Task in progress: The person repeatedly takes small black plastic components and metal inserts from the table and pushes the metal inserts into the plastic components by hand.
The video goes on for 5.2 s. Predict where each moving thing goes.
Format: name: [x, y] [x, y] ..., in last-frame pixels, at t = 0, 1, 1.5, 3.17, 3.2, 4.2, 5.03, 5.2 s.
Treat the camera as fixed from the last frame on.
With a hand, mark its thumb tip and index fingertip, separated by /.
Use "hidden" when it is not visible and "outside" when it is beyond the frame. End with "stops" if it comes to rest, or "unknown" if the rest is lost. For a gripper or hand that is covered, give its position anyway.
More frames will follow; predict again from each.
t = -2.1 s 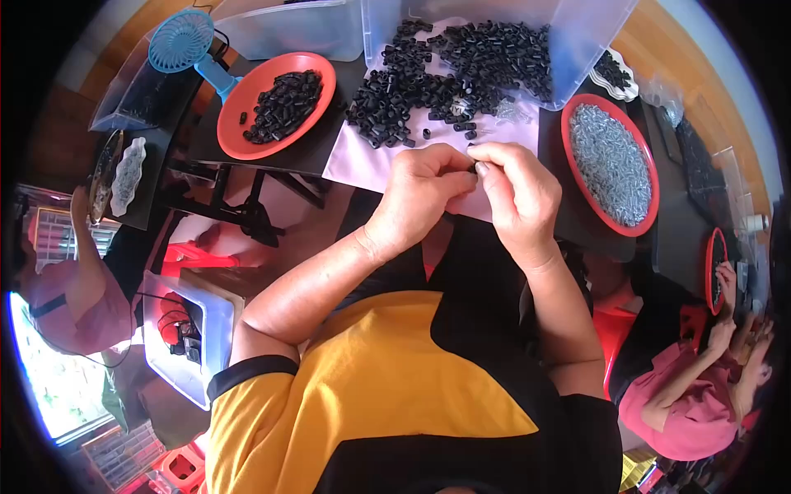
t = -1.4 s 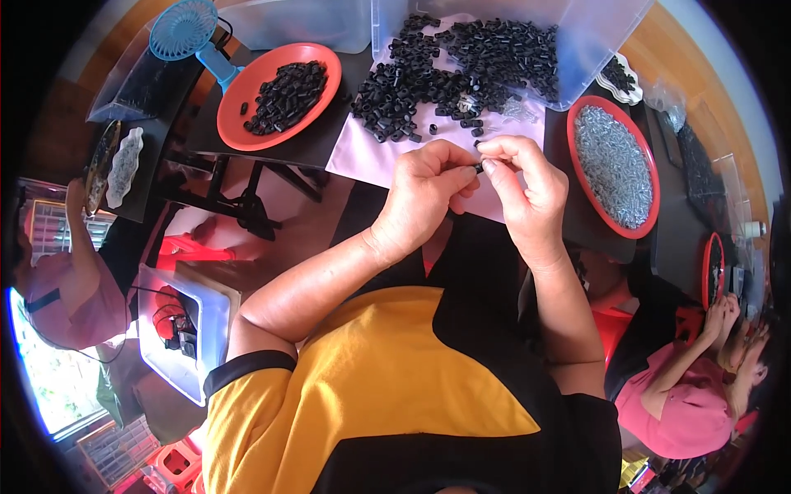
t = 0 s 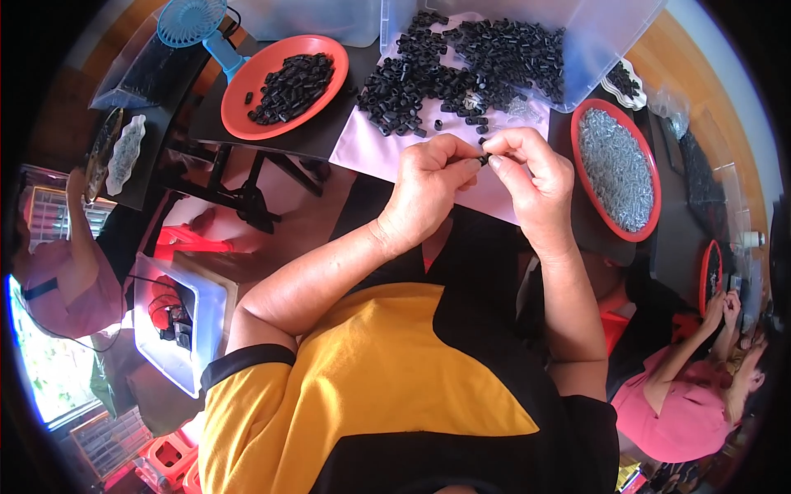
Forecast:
black plastic component: [483, 159] [480, 156] hidden [471, 150] [470, 148] [488, 156] [473, 166] [475, 166]
small metal insert: hidden hidden hidden hidden hidden [505, 142] [522, 147] [521, 148]
left hand: [473, 167]/[477, 165] [476, 167]/[477, 163] [473, 164]/[476, 165] [470, 153]/[476, 144] [468, 153]/[474, 144] [485, 163]/[482, 154] [479, 172]/[485, 153] [472, 175]/[478, 155]
right hand: [497, 157]/[494, 145] [494, 158]/[488, 150] [480, 170]/[469, 161] [523, 150]/[523, 143] [525, 150]/[525, 143] [509, 145]/[507, 139] [523, 150]/[522, 143] [524, 153]/[522, 144]

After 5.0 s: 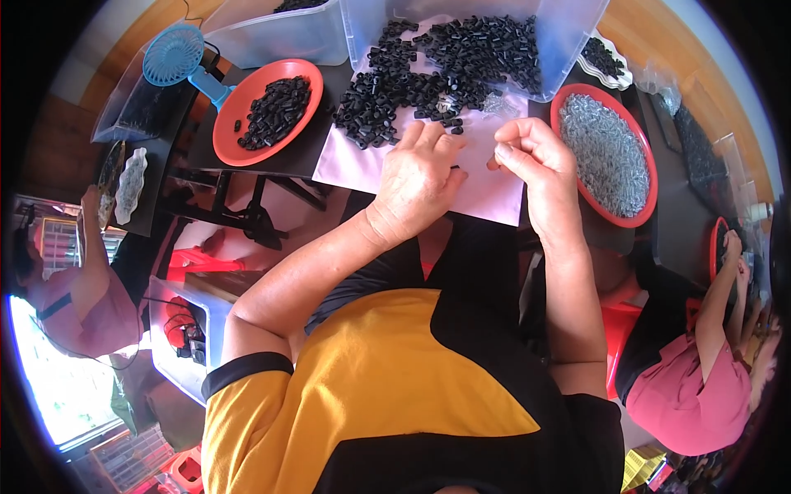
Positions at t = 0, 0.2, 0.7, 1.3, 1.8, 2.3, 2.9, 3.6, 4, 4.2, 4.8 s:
black plastic component: [455, 168] [457, 168] [466, 165] [461, 162] [475, 156] [455, 160] [457, 168] [457, 168] [456, 166] [457, 167] [442, 114]
small metal insert: [498, 143] [498, 144] [476, 153] [456, 140] [473, 153] hidden hidden hidden hidden hidden hidden
left hand: [461, 173]/[465, 154] [455, 177]/[458, 156] [462, 174]/[458, 165] [454, 168]/[458, 167] [464, 157]/[472, 158] [450, 165]/[456, 161] [455, 175]/[458, 171] [448, 177]/[455, 169] [455, 177]/[458, 170] [454, 173]/[459, 167] [435, 117]/[442, 116]
right hand: [500, 146]/[498, 139] [501, 149]/[498, 140] [480, 156]/[476, 145] [462, 148]/[464, 139] [475, 164]/[478, 149] [453, 122]/[454, 116] [454, 112]/[454, 113] [437, 115]/[438, 111] [431, 113]/[438, 112] [427, 106]/[435, 104] [433, 183]/[437, 176]

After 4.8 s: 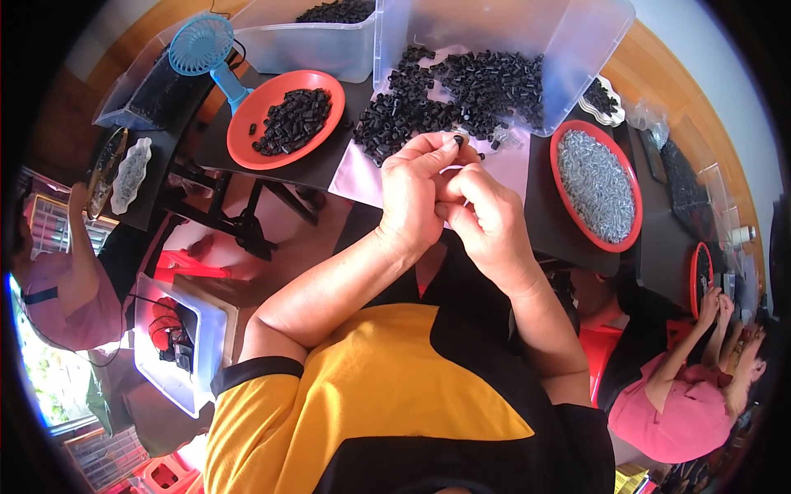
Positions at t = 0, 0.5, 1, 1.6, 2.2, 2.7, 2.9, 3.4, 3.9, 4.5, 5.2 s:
black plastic component: [459, 141] [464, 165] [465, 177] [465, 177] [464, 180] [464, 182] [464, 182] hidden hidden hidden [472, 198]
left hand: [452, 144]/[458, 143] [453, 167]/[459, 167] [459, 180]/[463, 180] [458, 179]/[461, 180] [459, 190]/[461, 186] [461, 192]/[461, 192] [461, 191]/[462, 190] [456, 184]/[458, 187] [446, 189]/[454, 186] [454, 200]/[464, 198] [465, 201]/[468, 203]
right hand: [445, 205]/[450, 198] [485, 168]/[487, 163] [476, 170]/[475, 157] [476, 168]/[467, 154] [470, 181]/[464, 173] [457, 192]/[452, 186] [461, 180]/[450, 169] [466, 185]/[450, 171] [452, 199]/[449, 176] [457, 215]/[454, 193] [493, 191]/[480, 184]

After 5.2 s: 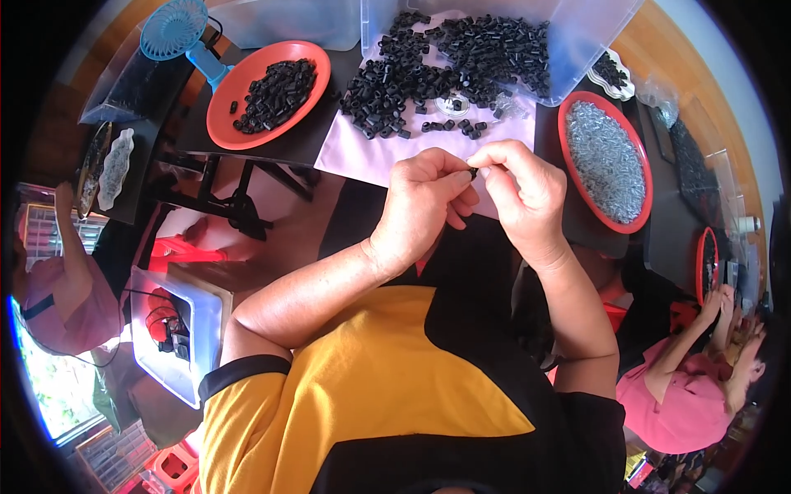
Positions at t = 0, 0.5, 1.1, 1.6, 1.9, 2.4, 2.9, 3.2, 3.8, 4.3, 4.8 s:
black plastic component: [472, 173] [473, 170] [473, 175] [473, 182] [473, 186] hidden hidden hidden hidden hidden [457, 180]
left hand: [465, 175]/[468, 178] [466, 172]/[471, 175] [465, 178]/[469, 182] [464, 191]/[469, 192] [465, 182]/[469, 187] [453, 192]/[462, 192] [430, 190]/[445, 185] [438, 190]/[454, 189] [433, 188]/[448, 182] [440, 188]/[451, 187] [450, 177]/[457, 185]
right hand: [496, 165]/[482, 157] [487, 159]/[478, 151] [477, 170]/[468, 162] [481, 183]/[465, 180] [480, 184]/[468, 176] [455, 207]/[450, 182] [430, 206]/[433, 184] [434, 198]/[435, 167] [431, 201]/[436, 175] [448, 195]/[443, 177] [480, 173]/[464, 167]

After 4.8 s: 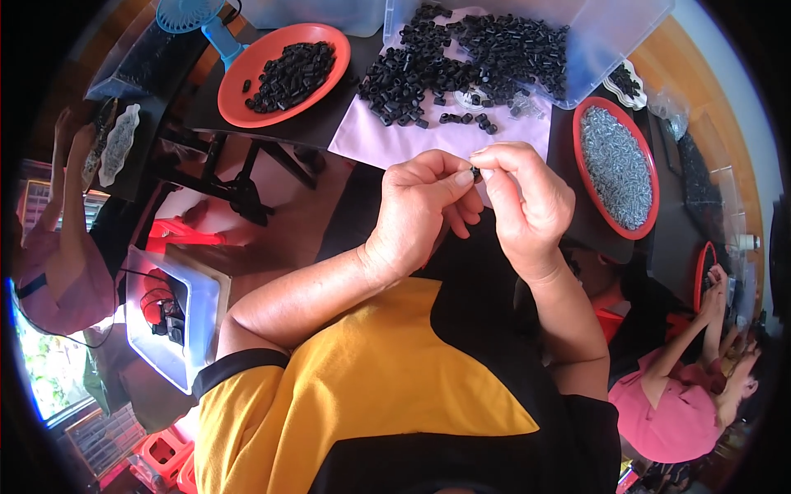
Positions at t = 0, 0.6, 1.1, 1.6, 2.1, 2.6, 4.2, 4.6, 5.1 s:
black plastic component: [475, 173] [474, 174] [471, 181] [469, 188] [466, 195] [456, 188] hidden hidden hidden
left hand: [467, 169]/[474, 178] [468, 174]/[472, 182] [467, 184]/[470, 186] [462, 188]/[469, 188] [459, 194]/[466, 200] [444, 198]/[457, 192] [356, 72]/[361, 77] [317, 61]/[314, 53] [418, 158]/[430, 147]
right hand: [499, 168]/[485, 160] [494, 166]/[482, 159] [477, 180]/[474, 180] [455, 191]/[461, 189] [478, 184]/[466, 181] [446, 205]/[447, 188] [523, 124]/[521, 116] [509, 112]/[499, 99] [511, 131]/[507, 120]

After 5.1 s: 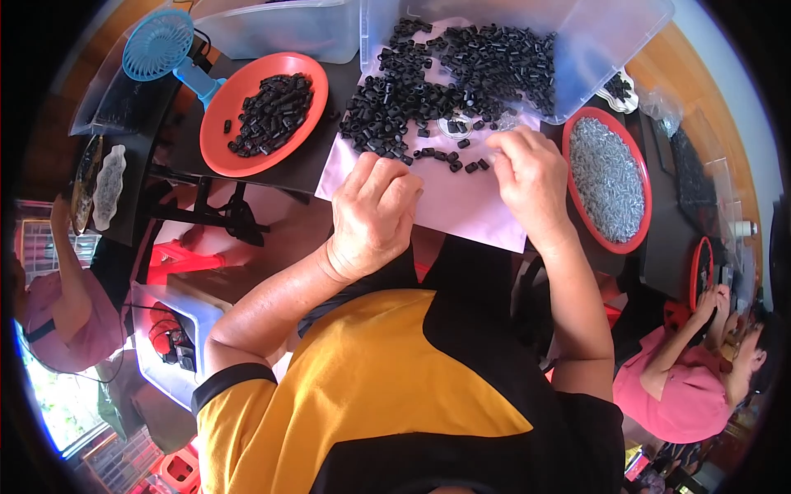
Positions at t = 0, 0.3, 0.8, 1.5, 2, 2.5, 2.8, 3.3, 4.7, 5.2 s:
small metal insert: hidden hidden hidden [515, 160] [514, 162] [531, 163] [541, 168] [541, 179] [503, 191] [494, 189]
black plastic component: hidden hidden hidden [508, 171] [508, 171] [508, 171] [504, 163] hidden [498, 194] hidden
left hand: [406, 194]/[417, 185] [434, 192]/[442, 181] [441, 168]/[451, 155] [455, 161]/[464, 151] [463, 159]/[464, 148] [521, 151]/[518, 154] [496, 167]/[497, 160] [525, 169]/[520, 170] [497, 205]/[500, 197] [489, 194]/[489, 190]
right hand: [498, 155]/[493, 145] [493, 165]/[491, 158] [501, 171]/[500, 165] [519, 167]/[523, 165] [518, 169]/[524, 165] [532, 169]/[538, 161] [545, 172]/[551, 167] [542, 184]/[549, 179] [512, 194]/[514, 185] [503, 200]/[505, 187]

